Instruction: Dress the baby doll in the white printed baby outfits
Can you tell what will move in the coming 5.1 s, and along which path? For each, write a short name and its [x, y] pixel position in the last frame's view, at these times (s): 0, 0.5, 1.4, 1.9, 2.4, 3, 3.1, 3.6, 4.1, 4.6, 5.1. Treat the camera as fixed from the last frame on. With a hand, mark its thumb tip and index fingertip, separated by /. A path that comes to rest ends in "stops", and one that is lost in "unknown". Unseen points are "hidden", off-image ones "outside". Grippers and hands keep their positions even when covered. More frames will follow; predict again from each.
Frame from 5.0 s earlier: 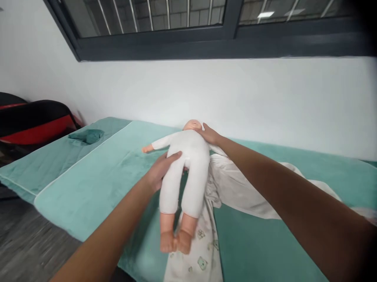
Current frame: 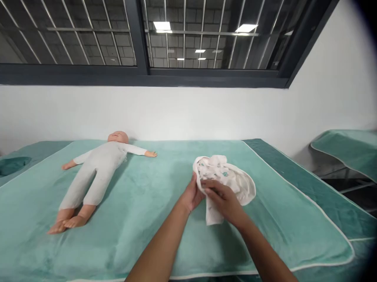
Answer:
white printed baby shirt: [227, 183] [219, 188] [177, 190] [178, 190] [160, 190] [162, 190] [165, 189] [164, 193] [163, 187] [157, 191] [155, 189]
white printed baby pants: [220, 172] [213, 177] [250, 198] [237, 211] [238, 203] [238, 195] [238, 196] [243, 197] [243, 197] [268, 204] [266, 201]
left hand: [199, 171]/[215, 175] [203, 176]/[213, 176] [152, 177]/[154, 175] [158, 181]/[163, 177] [140, 172]/[143, 172] [144, 173]/[146, 171] [149, 175]/[149, 170] [158, 164]/[166, 162] [131, 171]/[140, 166] [126, 170]/[135, 163] [138, 160]/[150, 153]
right hand: [209, 191]/[204, 188] [209, 182]/[215, 173] [239, 208]/[253, 196] [186, 213]/[181, 194] unknown

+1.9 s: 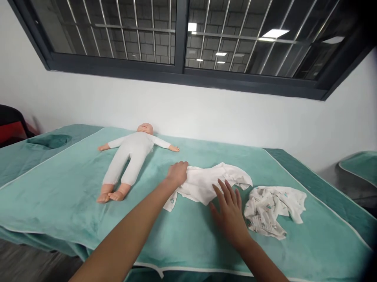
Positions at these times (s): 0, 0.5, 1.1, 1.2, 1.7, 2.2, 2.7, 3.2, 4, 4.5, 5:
white printed baby shirt: [203, 182] [189, 178] [192, 179] [193, 178] [202, 180] [194, 176] [191, 178] [198, 175] [203, 166] [204, 182] [199, 184]
white printed baby pants: [272, 208] [269, 201] [266, 196] [266, 196] [280, 195] [280, 195] [298, 208] [290, 207] stops
left hand: [184, 171]/[189, 168] [173, 159]/[175, 159] [176, 161]/[177, 159] [180, 163]/[178, 159] [199, 153]/[204, 152] [169, 157]/[175, 153] [166, 154]/[172, 150] [187, 145]/[197, 141] [165, 145]/[169, 142] [169, 157]/[165, 158] [186, 175]/[190, 173]

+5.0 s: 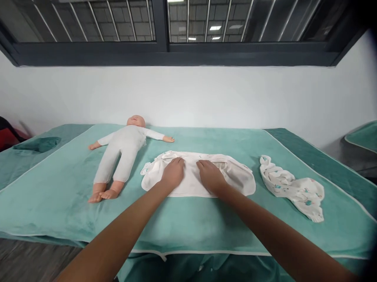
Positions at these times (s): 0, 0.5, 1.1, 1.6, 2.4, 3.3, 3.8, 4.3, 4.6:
baby doll with white cloth body: [125, 143] [125, 143] [125, 143] [125, 143] [125, 143] [125, 143] [125, 143] [130, 147] [169, 145]
white printed baby shirt: [195, 174] [195, 169] [194, 165] [196, 166] [192, 167] stops
left hand: [181, 166]/[186, 164] [184, 150]/[179, 143] [186, 147]/[178, 142] [193, 155]/[189, 149] [188, 157]/[181, 151] [156, 200]/[159, 183] [114, 153]/[110, 149] [118, 149]/[126, 151] [157, 149]/[160, 146]
right hand: [202, 169]/[198, 167] [207, 152]/[209, 145] [202, 148]/[207, 143] [196, 152]/[196, 147] [202, 162]/[208, 154] [198, 186]/[203, 170] [146, 129]/[151, 127] [132, 125]/[139, 127] [167, 119]/[173, 121]

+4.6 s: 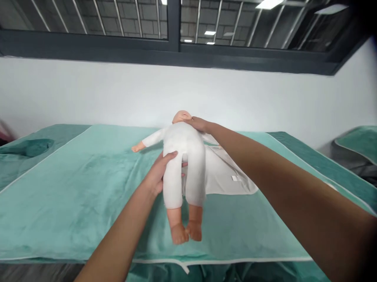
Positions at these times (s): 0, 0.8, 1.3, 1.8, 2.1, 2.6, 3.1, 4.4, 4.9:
baby doll with white cloth body: [184, 148] [211, 165] [223, 166] [223, 165] [220, 166] [225, 165] [221, 162] [209, 168] [209, 166]
white printed baby shirt: [219, 171] [219, 171] [204, 172] [206, 170] [205, 169] [205, 169] [208, 169] [214, 159] [199, 162]
left hand: [178, 153]/[177, 150] [205, 168]/[201, 165] [197, 167]/[195, 159] [174, 150]/[174, 151] [192, 150]/[192, 153] [197, 158]/[192, 157] [201, 146]/[203, 148] [204, 169]/[206, 174] [158, 160]/[162, 149]
right hand: [182, 120]/[185, 123] [178, 150]/[179, 145] [189, 145]/[187, 140] [189, 153]/[190, 150] [190, 153]/[191, 154] [243, 151]/[240, 152] [237, 149]/[230, 150] [229, 157]/[224, 153] [221, 147]/[218, 148]

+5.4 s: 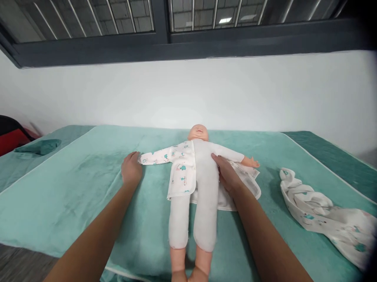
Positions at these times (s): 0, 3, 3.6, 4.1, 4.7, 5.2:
baby doll with white cloth body: [196, 172] [194, 176] [190, 165] [192, 171] stops
white printed baby shirt: [186, 168] [224, 175] [230, 175] [221, 171] [201, 163] [199, 164]
left hand: [136, 162]/[140, 153] [226, 150]/[231, 148] [220, 148]/[221, 142] [221, 143]/[225, 142] [193, 138]/[200, 139] [197, 138]/[200, 133]
right hand: [212, 154]/[209, 156] [252, 145]/[259, 152] [259, 142]/[260, 151] [226, 163]/[224, 155] [205, 186]/[204, 187] [198, 191]/[196, 196]

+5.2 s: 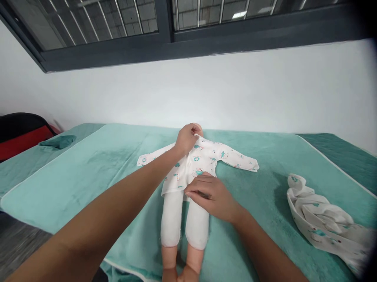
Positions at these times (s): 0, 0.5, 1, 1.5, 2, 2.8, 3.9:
left hand: [195, 138]/[199, 133] [176, 145]/[181, 144] [146, 159]/[148, 149] [141, 158]/[142, 145] [141, 158]/[141, 148] [138, 157]/[139, 153] [138, 154]/[139, 153]
right hand: [189, 193]/[187, 198] [216, 161]/[218, 169] [238, 158]/[237, 159] [254, 161]/[257, 158] [260, 157]/[265, 154] [221, 200]/[215, 198] [196, 146]/[200, 145]

